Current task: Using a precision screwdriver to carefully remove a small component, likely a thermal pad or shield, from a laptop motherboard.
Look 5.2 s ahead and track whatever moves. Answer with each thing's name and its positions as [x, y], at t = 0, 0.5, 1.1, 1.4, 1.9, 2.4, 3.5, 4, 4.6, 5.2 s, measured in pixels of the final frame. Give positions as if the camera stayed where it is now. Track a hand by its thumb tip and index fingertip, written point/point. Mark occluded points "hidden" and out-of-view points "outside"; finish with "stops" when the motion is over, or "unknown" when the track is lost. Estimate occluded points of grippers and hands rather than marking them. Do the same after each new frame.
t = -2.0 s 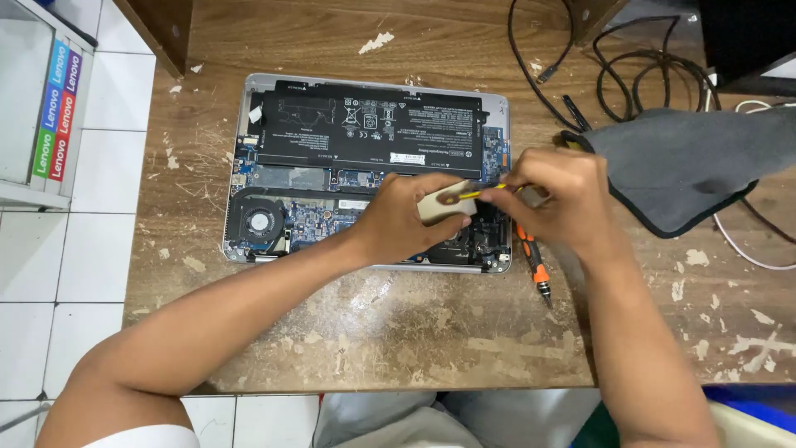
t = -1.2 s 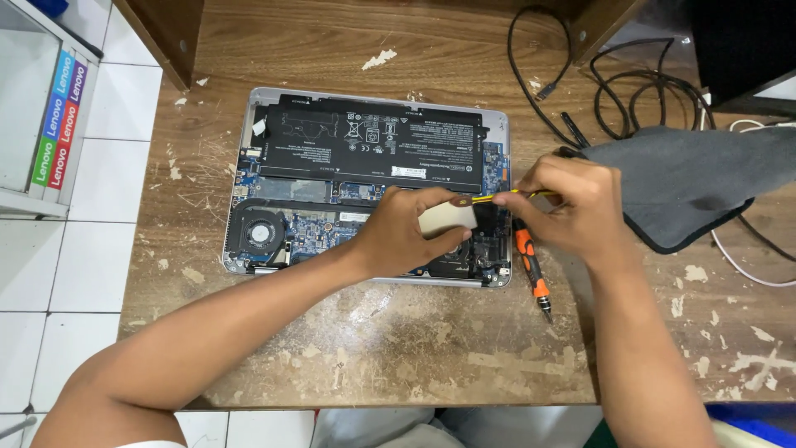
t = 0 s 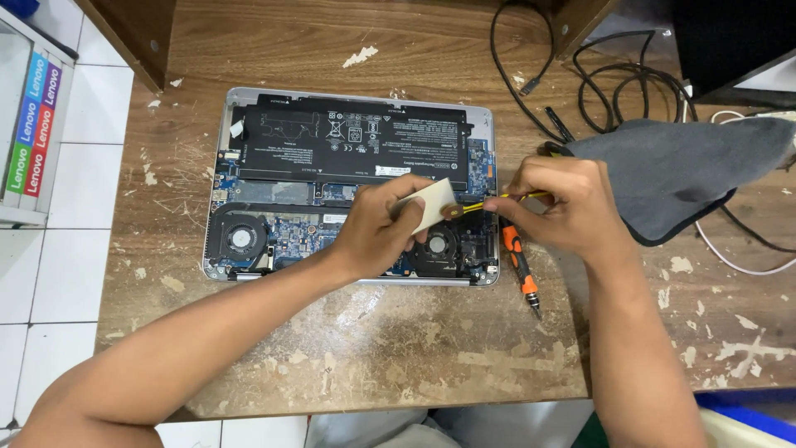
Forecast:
beige rectangular metal shield: [427, 205] [425, 206] [429, 209] [433, 212] [432, 215] [434, 226] [422, 207] [425, 214] [431, 212] [437, 196]
yellow and red toothbrush: [500, 202] [495, 199] [488, 202] [491, 191] [480, 197] [467, 207] [485, 193] [481, 196] [453, 219] [458, 215]
left hand: [418, 205]/[444, 199] [416, 203]/[445, 202] [414, 204]/[447, 201] [413, 205]/[447, 199] [413, 206]/[446, 202] [446, 238]/[454, 217] [442, 216]/[443, 205] [440, 223]/[443, 210] [444, 235]/[452, 209] [417, 201]/[448, 194]
right hand: [483, 200]/[516, 205] [478, 199]/[513, 201] [475, 201]/[505, 209] [479, 190]/[513, 196] [467, 193]/[501, 201] [453, 206]/[481, 212] [474, 189]/[505, 200] [472, 191]/[501, 202] [433, 219]/[463, 222] [446, 214]/[473, 221]

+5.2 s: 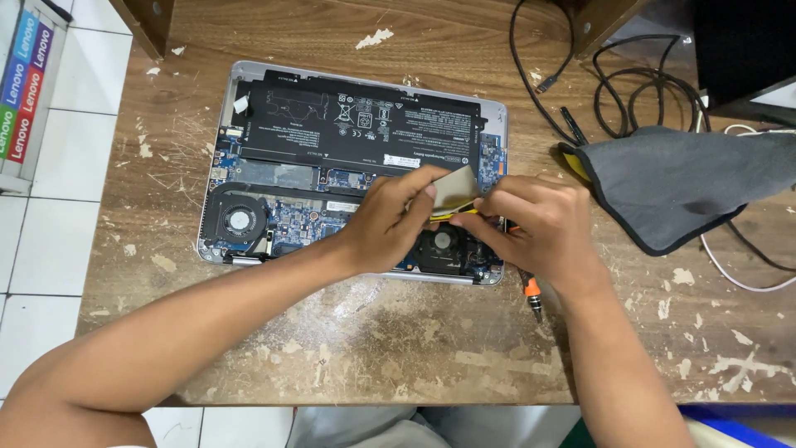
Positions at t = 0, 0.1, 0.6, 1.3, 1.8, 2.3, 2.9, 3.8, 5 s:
beige rectangular metal shield: [449, 190] [448, 183] [446, 181] [455, 195] [459, 207] [445, 198] [440, 216] [441, 200] [436, 243]
yellow and red toothbrush: [470, 212] [469, 213] [515, 181] [510, 180] [519, 181] [517, 185] [493, 198] [509, 188] [474, 208]
left hand: [429, 193]/[460, 189] [427, 182]/[458, 181] [424, 174]/[454, 178] [434, 186]/[460, 195] [442, 196]/[460, 210] [455, 211]/[465, 200] [441, 225]/[433, 250] [449, 208]/[446, 232] [441, 249]/[421, 273]
right hand: [458, 210]/[485, 218] [461, 209]/[489, 217] [507, 179]/[541, 188] [502, 174]/[532, 186] [510, 173]/[542, 185] [505, 181]/[539, 189] [483, 194]/[508, 203] [501, 183]/[526, 188] [463, 203]/[491, 209]

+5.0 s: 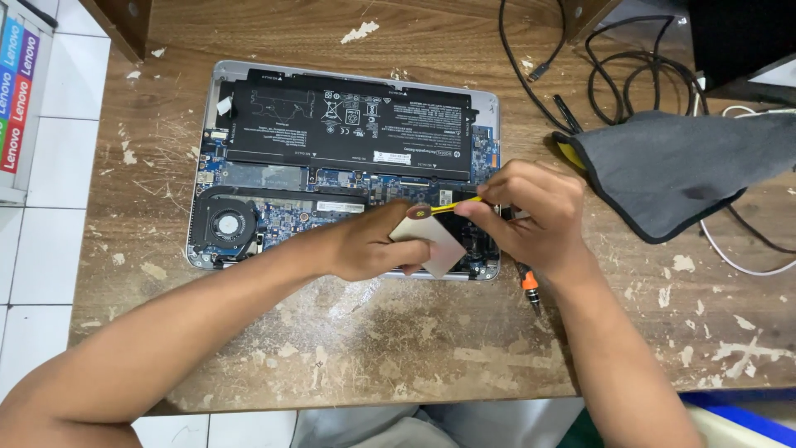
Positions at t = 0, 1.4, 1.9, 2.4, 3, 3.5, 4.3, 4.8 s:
beige rectangular metal shield: [429, 240] [425, 195] [430, 211] [428, 212] [421, 205] [416, 183] [418, 193] [430, 210]
yellow and red toothbrush: [466, 203] [484, 216] [487, 189] [499, 200] [480, 205] [454, 211] [472, 196] [490, 184]
left hand: [434, 246]/[415, 272] [426, 209]/[441, 194] [431, 228]/[443, 223] [437, 225]/[447, 226] [408, 192]/[436, 207] [394, 182]/[426, 184] [403, 189]/[439, 190] [416, 201]/[447, 207]
right hand: [455, 198]/[484, 203] [462, 224]/[499, 219] [467, 191]/[504, 195] [482, 196]/[519, 203] [461, 205]/[504, 215] [429, 215]/[466, 218] [452, 199]/[495, 198] [470, 182]/[514, 184]

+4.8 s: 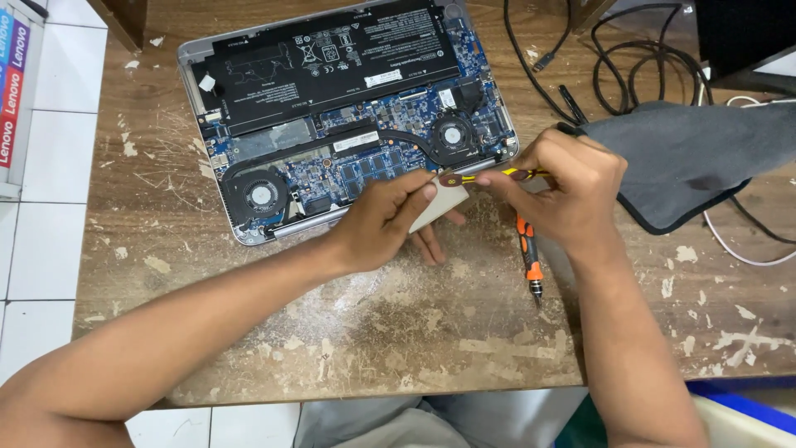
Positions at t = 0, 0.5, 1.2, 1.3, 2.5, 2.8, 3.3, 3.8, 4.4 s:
beige rectangular metal shield: [437, 202] [439, 208] [429, 178] [429, 179] [421, 174] [424, 179] [427, 183] [442, 209] [433, 207]
yellow and red toothbrush: [498, 175] [499, 179] [456, 205] [457, 207] [457, 203] [476, 186] [500, 166] [495, 174] [505, 181]
left hand: [423, 192]/[453, 198] [427, 194]/[457, 198] [413, 174]/[435, 197] [413, 173]/[437, 197] [404, 164]/[441, 157] [408, 167]/[444, 166] [414, 169]/[449, 168] [437, 197]/[461, 206] [435, 196]/[448, 202]
right hand: [477, 174]/[521, 175] [477, 176]/[519, 176] [426, 208]/[465, 208] [429, 212]/[469, 211] [436, 205]/[471, 204] [450, 188]/[490, 187] [481, 165]/[518, 171] [474, 171]/[514, 174] [490, 170]/[525, 179]

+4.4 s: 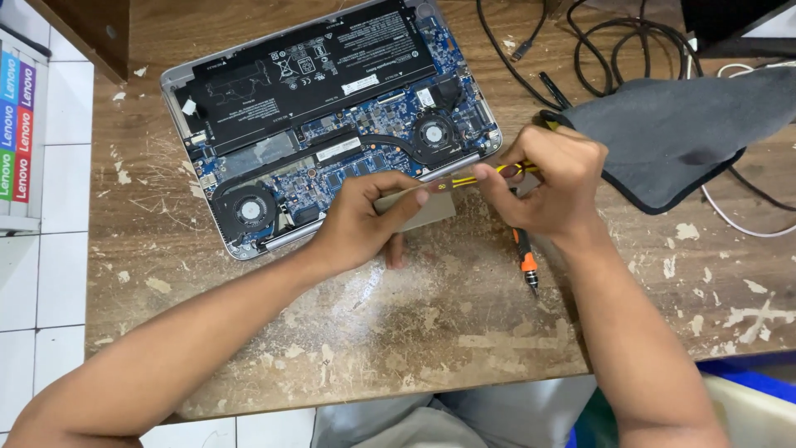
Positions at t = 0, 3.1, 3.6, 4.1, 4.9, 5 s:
beige rectangular metal shield: [417, 208] [411, 186] [412, 187] [401, 223] [390, 222] [390, 222]
yellow and red toothbrush: [485, 175] [473, 186] [463, 199] [463, 221] [454, 212] [452, 213]
left hand: [416, 197]/[431, 202] [423, 205]/[433, 173] [423, 202]/[426, 157] [423, 237]/[425, 182] [354, 215]/[333, 201] [333, 184]/[315, 179]
right hand: [469, 166]/[506, 172] outside/[785, 394] [443, 219]/[428, 163] [445, 232]/[444, 233] [435, 224]/[439, 222] [433, 222]/[436, 221]

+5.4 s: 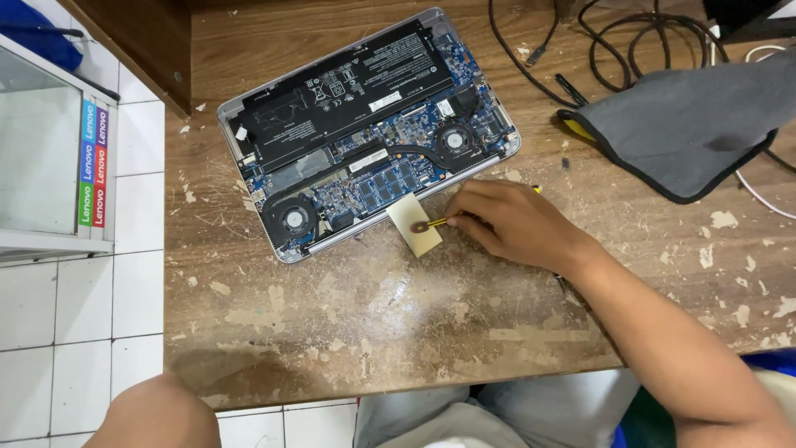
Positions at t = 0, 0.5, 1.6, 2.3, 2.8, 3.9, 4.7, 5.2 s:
beige rectangular metal shield: [414, 225] [414, 225] [453, 229] [454, 232] [454, 232] [429, 203] [439, 210] [453, 235]
yellow and red toothbrush: [470, 214] [471, 213] [484, 192] [488, 198] [492, 197] [501, 208] [501, 208] [509, 192]
left hand: [408, 328]/[344, 312] [425, 330]/[346, 307] [445, 233]/[454, 196] [458, 234]/[462, 200] [458, 232]/[465, 207] [428, 198]/[429, 169] [440, 208]/[444, 182] [454, 232]/[467, 210]
right hand: [453, 220]/[453, 223] [455, 220]/[449, 217] [474, 199]/[478, 197] [482, 200]/[486, 204] [478, 199]/[483, 203] [496, 213]/[507, 214] [487, 213]/[501, 215] [494, 194]/[512, 201]

